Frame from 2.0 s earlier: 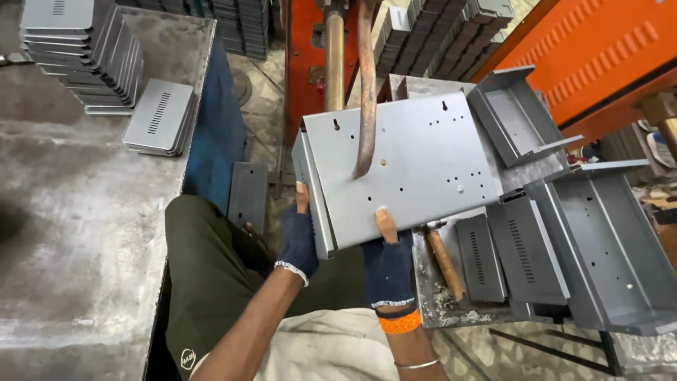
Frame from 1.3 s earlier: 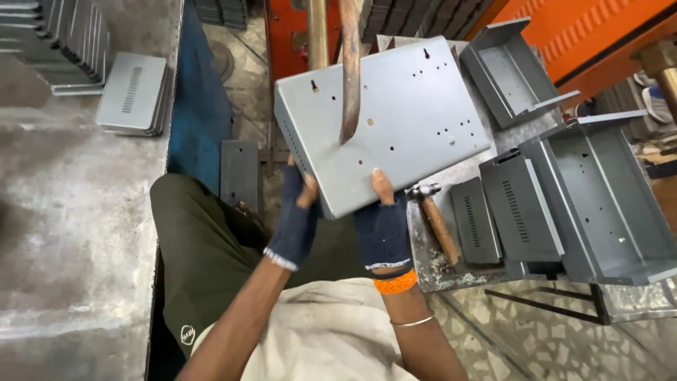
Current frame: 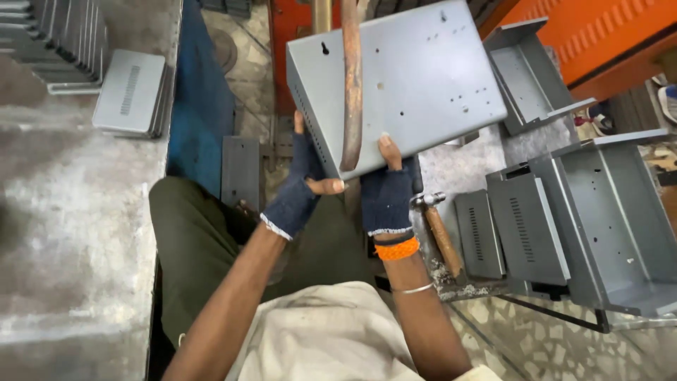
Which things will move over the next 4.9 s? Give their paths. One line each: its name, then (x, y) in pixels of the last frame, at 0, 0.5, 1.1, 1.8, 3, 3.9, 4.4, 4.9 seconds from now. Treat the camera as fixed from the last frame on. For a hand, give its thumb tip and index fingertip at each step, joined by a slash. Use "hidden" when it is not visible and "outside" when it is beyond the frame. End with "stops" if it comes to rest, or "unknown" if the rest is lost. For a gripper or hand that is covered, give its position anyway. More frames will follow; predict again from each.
grey sheet-metal enclosure with vented end: (394, 90) (403, 117) (399, 109) (399, 108) (404, 116) (396, 93) (361, 84) (334, 76)
left hand: (346, 194)/(306, 121) (303, 142)/(285, 113) (314, 150)/(332, 138) (315, 150)/(332, 124) (309, 168)/(327, 157) (354, 183)/(310, 132) (306, 176)/(284, 130) (261, 151)/(245, 118)
right hand: (380, 153)/(380, 139) (422, 171)/(409, 158) (437, 157)/(425, 146) (444, 151)/(437, 146) (441, 167)/(439, 149) (445, 123)/(434, 121) (406, 135)/(395, 127) (380, 119)/(377, 100)

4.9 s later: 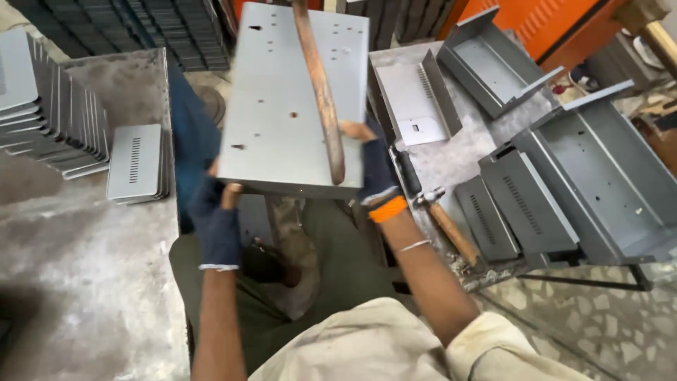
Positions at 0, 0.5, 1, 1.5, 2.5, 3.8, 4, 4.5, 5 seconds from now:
grey sheet-metal enclosure with vented end: (296, 101) (347, 133) (342, 179) (336, 196) (346, 149) (384, 157) (381, 157) (379, 149) (379, 150)
ball-peen hammer with wooden handle: (449, 225) (449, 225) (451, 225) (413, 241) (440, 224) (441, 231) stops
left hand: (245, 185)/(224, 159) (315, 180)/(276, 156) (321, 187)/(290, 190) (324, 181)/(297, 190) (308, 197)/(270, 157) (322, 183)/(303, 136) (321, 185)/(302, 139) (320, 170)/(299, 122) (306, 173)/(297, 143)
right hand: (350, 128)/(345, 111) (396, 148)/(379, 140) (411, 203)/(441, 187) (399, 232)/(405, 220) (433, 217)/(436, 200) (367, 120)/(387, 138) (364, 120)/(385, 138) (365, 108)/(381, 124) (361, 121)/(376, 129)

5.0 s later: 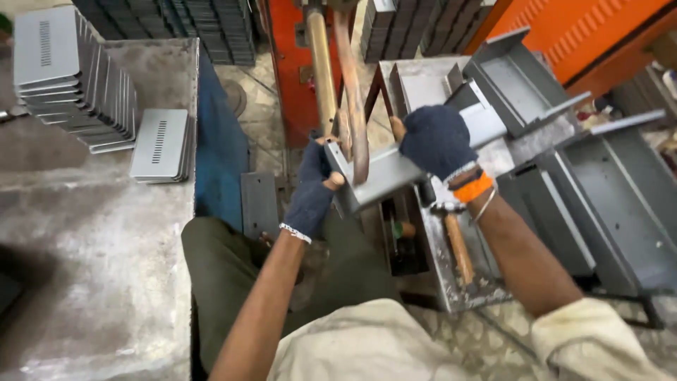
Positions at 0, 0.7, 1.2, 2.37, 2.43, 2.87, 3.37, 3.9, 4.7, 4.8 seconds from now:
grey sheet-metal enclosure with vented end: (413, 153) (369, 206) (324, 225) (272, 150) (273, 148) (274, 148) (273, 147) (275, 146) (279, 250) (285, 249)
left hand: (341, 168)/(333, 139) (290, 207)/(302, 211) (320, 193)/(316, 217) (334, 132)/(313, 137) (336, 134)/(317, 138) (335, 147)/(328, 137) (332, 147)/(327, 144) (344, 140)/(333, 136) (322, 216)/(308, 234) (329, 217)/(314, 234)
right hand: (399, 123)/(411, 133) (425, 188)/(426, 182) (427, 193)/(433, 179) (370, 186)/(378, 143) (369, 188)/(378, 144) (369, 192)/(377, 149) (363, 192)/(377, 141) (382, 166)/(383, 146) unknown

